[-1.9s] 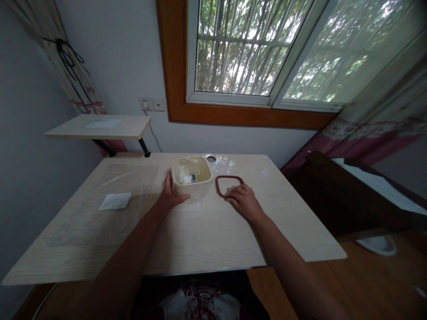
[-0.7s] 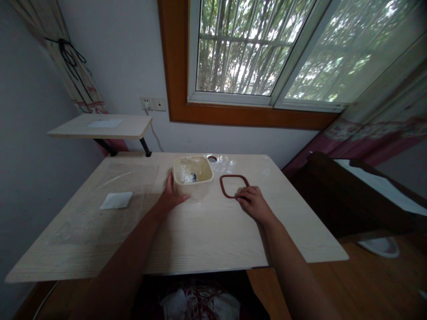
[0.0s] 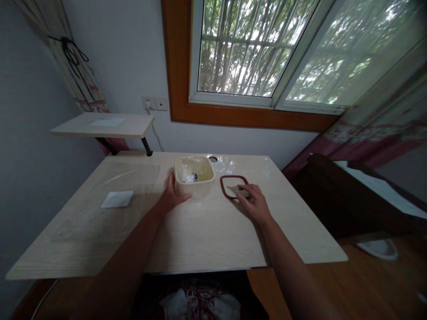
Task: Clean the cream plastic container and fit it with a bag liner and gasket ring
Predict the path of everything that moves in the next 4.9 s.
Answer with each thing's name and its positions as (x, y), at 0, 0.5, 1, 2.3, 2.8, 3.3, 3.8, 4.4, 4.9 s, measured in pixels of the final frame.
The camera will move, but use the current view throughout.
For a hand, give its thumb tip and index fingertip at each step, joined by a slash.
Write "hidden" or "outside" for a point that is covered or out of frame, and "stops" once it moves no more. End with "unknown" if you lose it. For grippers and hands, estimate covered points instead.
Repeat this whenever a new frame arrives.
left hand: (190, 197)/(175, 170) (190, 197)/(176, 170) (190, 198)/(176, 171) (168, 177)/(170, 169) (171, 178)/(170, 172) (177, 181)/(176, 180) (178, 180)/(179, 175) (179, 180)/(177, 174) (176, 170)/(175, 167)
right hand: (238, 195)/(237, 187) (209, 197)/(210, 179) (201, 196)/(206, 179) (221, 183)/(219, 174) (220, 184)/(222, 174) (216, 185)/(218, 177) (218, 182)/(216, 173) (220, 175)/(222, 162) (223, 172)/(223, 164)

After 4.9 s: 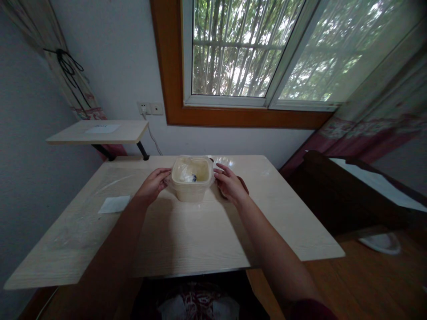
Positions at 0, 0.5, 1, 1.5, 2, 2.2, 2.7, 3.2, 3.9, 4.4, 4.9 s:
left hand: (170, 173)/(170, 171) (173, 171)/(174, 166) (173, 165)/(175, 161) (176, 160)/(177, 162) (180, 161)/(183, 162) (180, 160)/(184, 161) (182, 163)/(185, 162) (181, 158)/(182, 161) (187, 162)/(185, 161) (177, 161)/(177, 151) (174, 174)/(176, 171)
right hand: (216, 173)/(217, 165) (212, 169)/(212, 164) (215, 166)/(214, 161) (211, 161)/(209, 163) (209, 155)/(205, 164) (208, 156)/(204, 164) (207, 161)/(207, 155) (208, 157)/(206, 159) (208, 160)/(207, 152) (217, 157)/(216, 148) (219, 173)/(218, 163)

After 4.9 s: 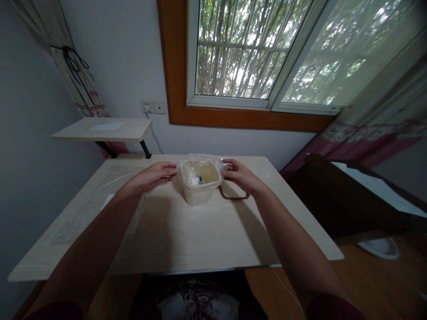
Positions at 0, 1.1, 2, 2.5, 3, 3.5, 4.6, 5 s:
clear plastic bag with scraps: (199, 172) (198, 167) (196, 164) (196, 160) (192, 160) (193, 158) (193, 162) (194, 164)
left hand: (178, 172)/(179, 170) (180, 159)/(177, 152) (171, 171)/(175, 166) (169, 157)/(169, 160) (178, 150)/(178, 148) (189, 156)/(181, 145) (190, 150)/(187, 153) (196, 156)/(191, 155)
right hand: (223, 173)/(222, 163) (223, 161)/(223, 155) (220, 161)/(219, 158) (226, 156)/(226, 158) (214, 156)/(215, 140) (205, 172)/(195, 146) (200, 153)/(200, 155) (195, 155)/(196, 152)

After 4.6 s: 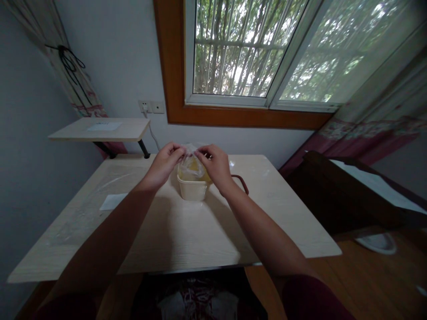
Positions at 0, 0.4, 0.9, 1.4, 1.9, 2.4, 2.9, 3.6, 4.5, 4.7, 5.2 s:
clear plastic bag with scraps: (190, 161) (190, 163) (188, 162) (183, 158) (178, 156) (177, 155) (176, 157) (188, 154) (171, 157) (169, 159) (167, 167)
left hand: (186, 149)/(183, 152) (193, 155)/(187, 153) (187, 154)/(182, 154) (175, 145)/(173, 146) (162, 142)/(162, 144) (163, 142)/(163, 145) (159, 142)/(158, 145) (174, 157)/(170, 154) (157, 143)/(160, 146) (163, 142)/(162, 140) (170, 152)/(164, 137)
right hand: (197, 152)/(196, 154) (192, 154)/(193, 151) (195, 160)/(194, 150) (196, 162)/(202, 155) (199, 164)/(201, 166) (187, 173)/(191, 168) (192, 175)/(191, 176) (191, 175)/(192, 176) (184, 168)/(183, 154) (181, 170)/(179, 157) (182, 173)/(182, 163)

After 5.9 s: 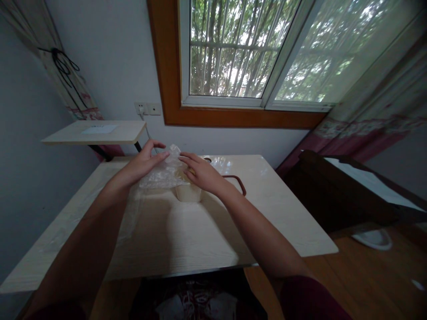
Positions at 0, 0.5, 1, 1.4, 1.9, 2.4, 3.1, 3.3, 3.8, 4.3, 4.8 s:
clear plastic bag with scraps: (165, 171) (163, 172) (161, 169) (164, 166) (169, 168) (168, 161) (169, 164) (169, 164) (178, 168) (182, 172) (185, 172)
left hand: (167, 153)/(165, 148) (170, 150)/(165, 152) (160, 141)/(158, 143) (169, 137)/(166, 141) (179, 153)/(175, 135) (169, 144)/(163, 136) (160, 148)/(156, 144) (161, 146)/(159, 139) (174, 176)/(185, 155) (168, 174)/(170, 170) (171, 175)/(174, 171)
right hand: (188, 170)/(176, 159) (189, 171)/(172, 162) (191, 172)/(177, 167) (179, 168)/(180, 158) (176, 159)/(181, 152) (175, 178)/(185, 145) (190, 172)/(193, 174) (190, 171)/(193, 174) (187, 170)/(186, 170) (201, 189)/(209, 152) (199, 192)/(215, 155)

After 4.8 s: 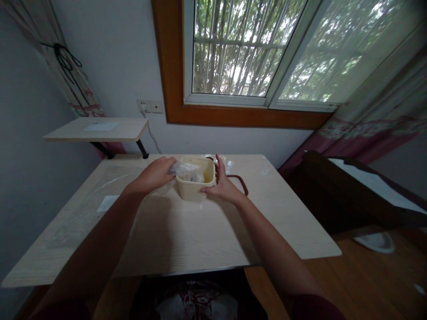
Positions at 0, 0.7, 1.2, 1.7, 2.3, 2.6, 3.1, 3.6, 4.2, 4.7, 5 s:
cream plastic container: (195, 180) (198, 179) (207, 177) (217, 172) (222, 170) stops
clear plastic bag with scraps: (187, 171) (187, 166) (176, 155) (171, 168) (175, 178) (177, 183) (183, 192) (189, 197) (191, 186) (187, 173) (182, 178)
left hand: (173, 174)/(176, 170) (163, 164)/(167, 161) (153, 151)/(155, 145) (155, 160)/(158, 155) (160, 171)/(165, 166) (163, 174)/(167, 171) (170, 183)/(175, 177) (174, 182)/(183, 176) (155, 169)/(159, 161) (141, 166)/(151, 169) (174, 173)/(177, 167)
right hand: (201, 192)/(218, 154) (202, 190)/(218, 156) (209, 187)/(226, 156) (218, 182)/(238, 155) (223, 177)/(244, 155) (225, 178)/(246, 156) (232, 190)/(234, 176) (194, 195)/(193, 179) (204, 195)/(205, 192) (198, 181)/(199, 184) (191, 181)/(191, 168)

